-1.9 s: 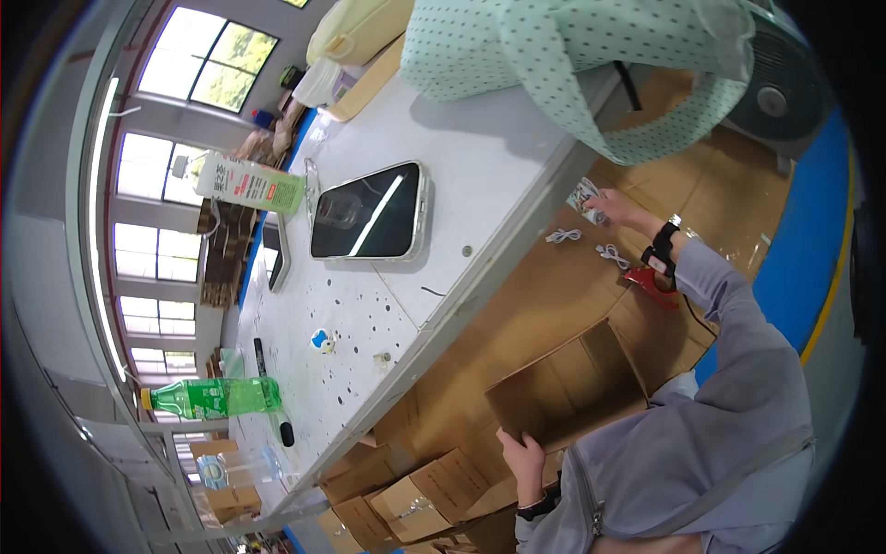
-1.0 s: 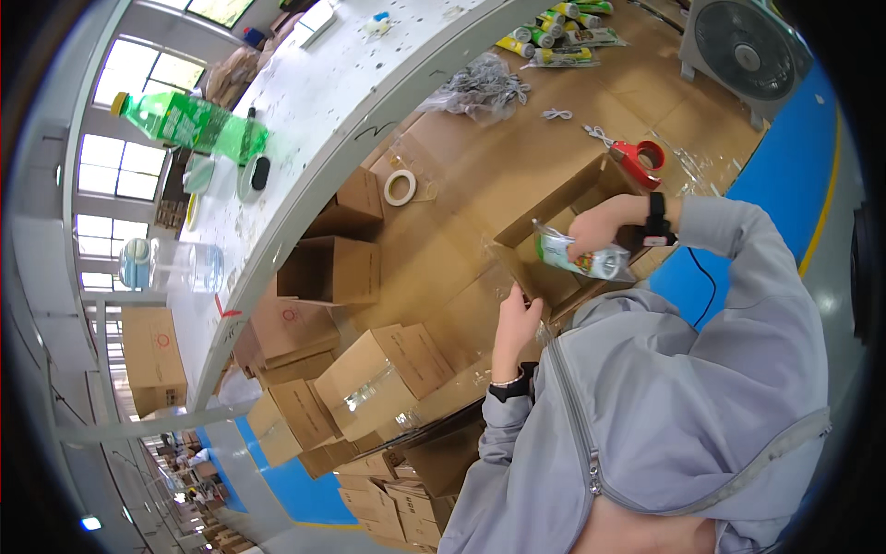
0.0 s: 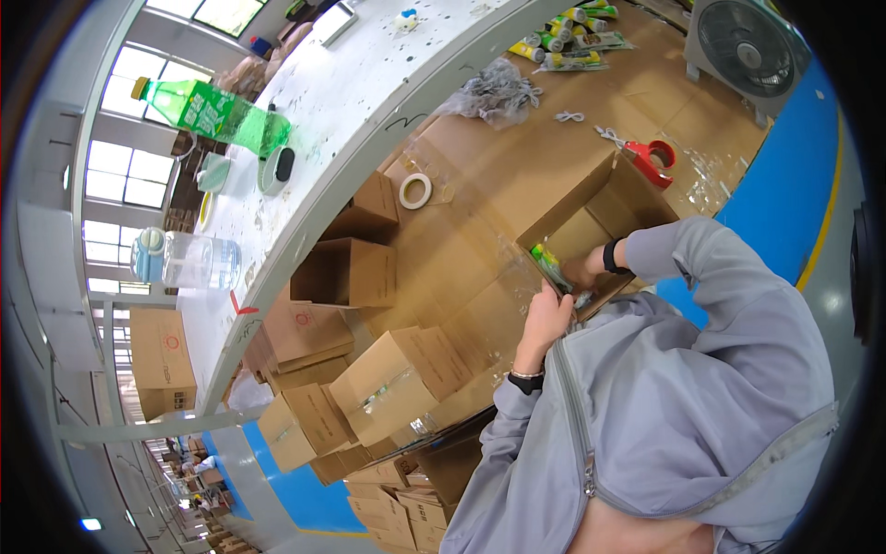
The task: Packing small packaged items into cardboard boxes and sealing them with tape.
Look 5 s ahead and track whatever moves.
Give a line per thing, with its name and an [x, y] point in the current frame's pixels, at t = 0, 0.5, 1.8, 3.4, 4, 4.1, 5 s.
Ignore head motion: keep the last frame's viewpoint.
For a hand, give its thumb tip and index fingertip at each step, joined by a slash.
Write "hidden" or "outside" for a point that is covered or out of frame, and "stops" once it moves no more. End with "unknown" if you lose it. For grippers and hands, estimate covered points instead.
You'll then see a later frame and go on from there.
open cardboard box: [598, 233] [598, 246] [569, 295] [581, 272] [578, 263] [573, 265] [562, 243]
bunch of bagged flashlights: hidden hidden hidden [629, 221] [587, 266] [582, 266] hidden
left hand: [567, 294]/[551, 282] [554, 306]/[546, 303] [541, 329]/[528, 330] [551, 315]/[533, 307] [562, 313]/[554, 312] [561, 311]/[553, 312] [562, 289]/[558, 298]
right hand: [571, 302]/[583, 284] [575, 158]/[559, 160] [613, 110]/[609, 98] [626, 223]/[615, 217] [569, 264]/[580, 259] [570, 286]/[578, 271] [587, 271]/[577, 259]

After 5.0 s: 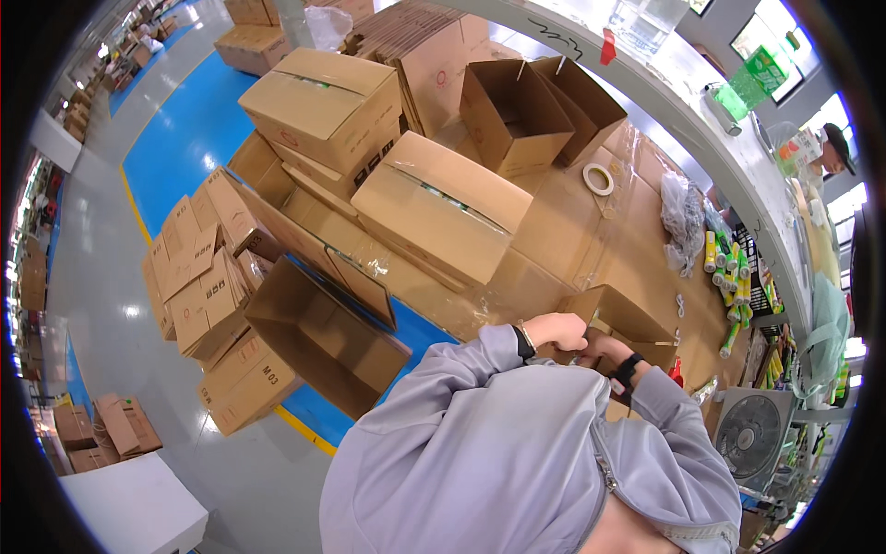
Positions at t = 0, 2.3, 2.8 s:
open cardboard box: [616, 330] [555, 323] [559, 326]
left hand: [578, 344]/[561, 343] [508, 314]/[494, 308] [495, 312]/[484, 304]

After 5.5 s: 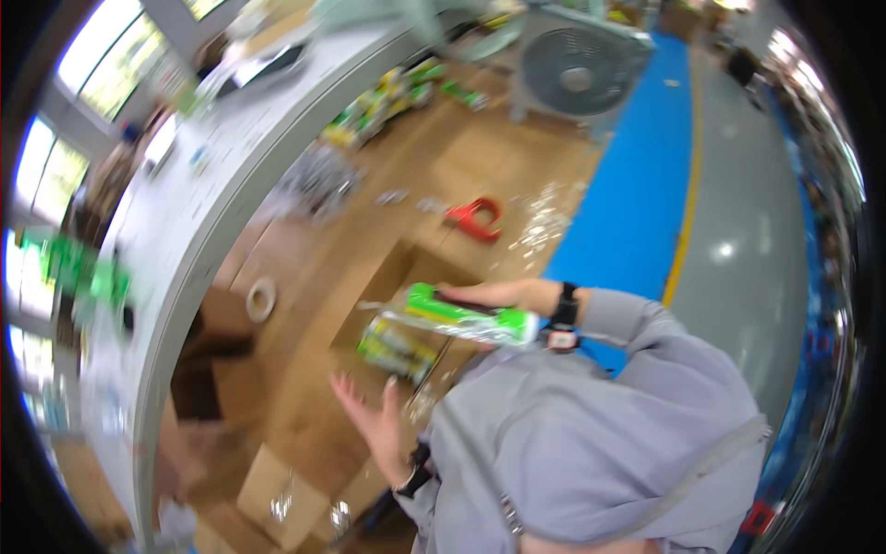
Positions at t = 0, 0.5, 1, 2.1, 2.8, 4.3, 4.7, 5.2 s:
open cardboard box: [408, 316] [408, 316] [408, 316] [402, 330] [393, 340] [398, 348] stops
bagged green flashlight: [468, 314] [460, 389] [412, 375] [416, 315] [414, 314] [413, 336] [361, 391] [361, 391]
left hand: [392, 386]/[339, 375] [392, 392]/[386, 390] [351, 368]/[346, 365] [400, 370]/[367, 362] [398, 366]/[366, 354] [388, 398]/[357, 382] [383, 404]/[366, 393] [377, 414]/[364, 407]
right hand: [437, 296]/[430, 331] [404, 399]/[421, 412] [411, 402]/[413, 374] [407, 320]/[415, 313] [418, 319]/[425, 308] [420, 351]/[426, 336] [394, 340]/[397, 335] [442, 215]/[440, 219]

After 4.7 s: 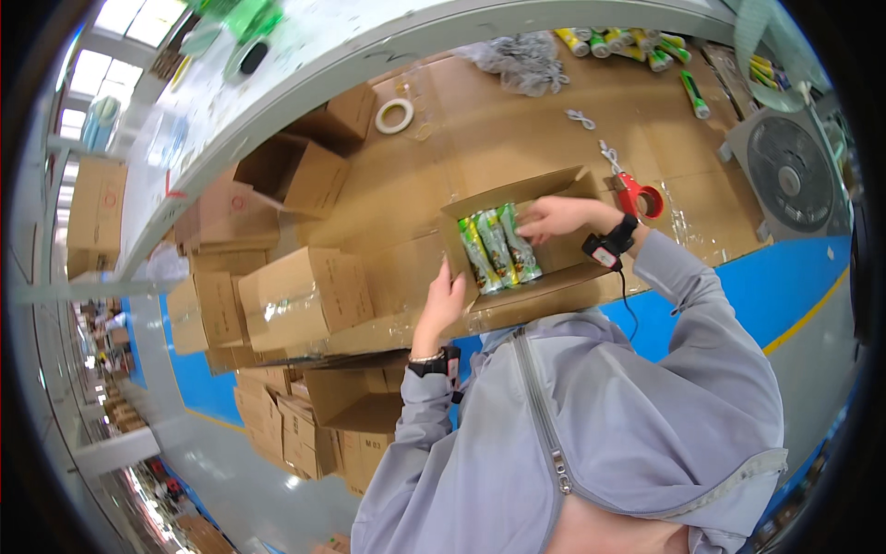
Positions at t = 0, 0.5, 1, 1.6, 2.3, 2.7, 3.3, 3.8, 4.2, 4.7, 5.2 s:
open cardboard box: [523, 241] [509, 246] [529, 238] [468, 244] [443, 246] stops
folding cardboard carton with red logo: [228, 215] [228, 215] [228, 215] [228, 215] [228, 215] [228, 215] [233, 214] [189, 248] [216, 220] [314, 219] [507, 208]
left hand: [460, 276]/[452, 255] [449, 280]/[440, 265] [471, 291]/[455, 285] [391, 357]/[368, 353] [234, 241]/[239, 234] [241, 224]/[214, 225] [244, 208]/[229, 208] [184, 240]/[188, 242] [245, 235]/[238, 223] [365, 306]/[362, 308] [473, 348]/[476, 345]
right hand: [519, 231]/[520, 229] [627, 166]/[620, 168] [587, 174]/[573, 200] [529, 201]/[520, 217] [549, 212]/[545, 215] [592, 239]/[588, 238] [578, 247]/[577, 245] [548, 239]/[548, 237] [540, 239]/[539, 236] [550, 218]/[533, 226] [633, 226]/[620, 212]

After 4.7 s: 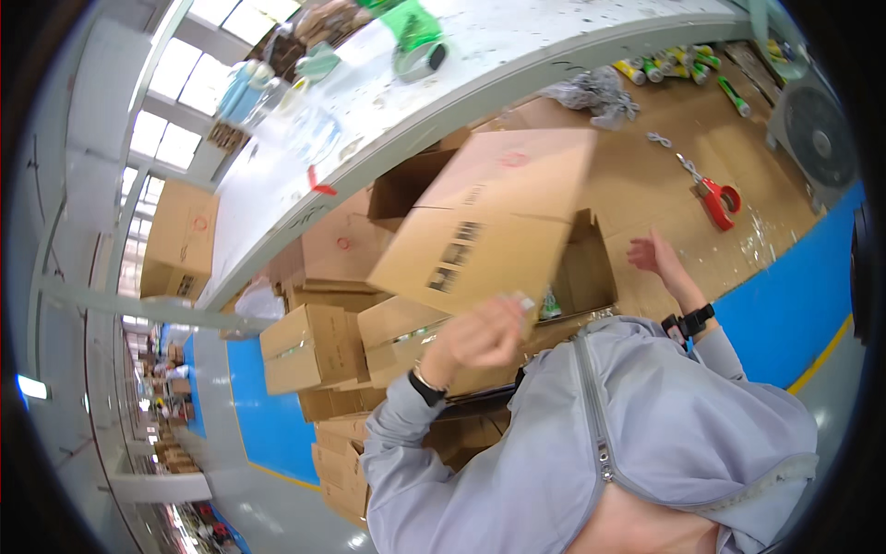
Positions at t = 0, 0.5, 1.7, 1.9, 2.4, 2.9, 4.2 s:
folding cardboard carton with red logo: [487, 222] [622, 217] [700, 193] [694, 199] [667, 187] [668, 197] [686, 244]
left hand: [512, 321]/[511, 322] [612, 351]/[617, 345] [706, 263]/[689, 212] [697, 240]/[671, 214] [652, 178]/[643, 177] [571, 173]/[566, 182] [632, 227]/[612, 212]
right hand: [646, 230]/[631, 242] [715, 221]/[701, 212] [711, 182]/[702, 178] [706, 182]/[695, 177] [693, 169]/[697, 148] [720, 224]/[706, 163] [697, 211]/[692, 195]

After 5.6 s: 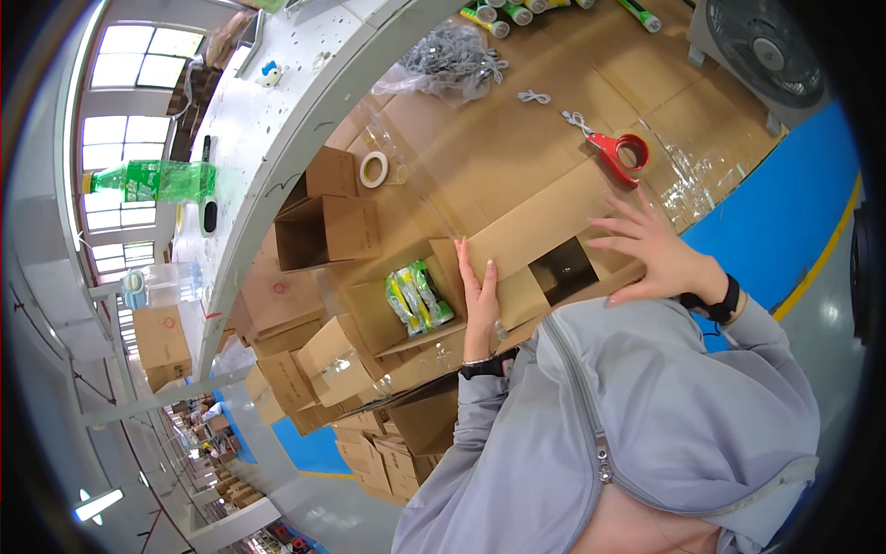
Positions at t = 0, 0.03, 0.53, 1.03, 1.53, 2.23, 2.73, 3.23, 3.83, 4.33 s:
folding cardboard carton with red logo: [551, 249] [553, 250] [540, 247] [561, 240] [569, 245] [569, 242] [568, 239] [568, 236] [575, 228] [541, 235]
red tape dispenser: [619, 157] [619, 157] [619, 157] [619, 157] [628, 150] [631, 79] [581, 83] [544, 111] [560, 212] [567, 226]
left hand: [492, 263]/[467, 240] [491, 262]/[464, 240] [474, 264]/[461, 243] [495, 265]/[468, 256] [512, 261]/[497, 257] [517, 248]/[494, 244] [517, 246]/[495, 244] [520, 243]/[495, 240] [541, 221]/[513, 213] [500, 237]/[506, 233]
right hand: [618, 296]/[601, 243] [613, 294]/[598, 239] [579, 209]/[593, 148] [600, 175]/[599, 157] [622, 173]/[630, 156] [634, 56]/[635, 84] [594, 56]/[596, 87] [564, 69]/[561, 90] [576, 182]/[591, 200] [582, 202]/[600, 212]

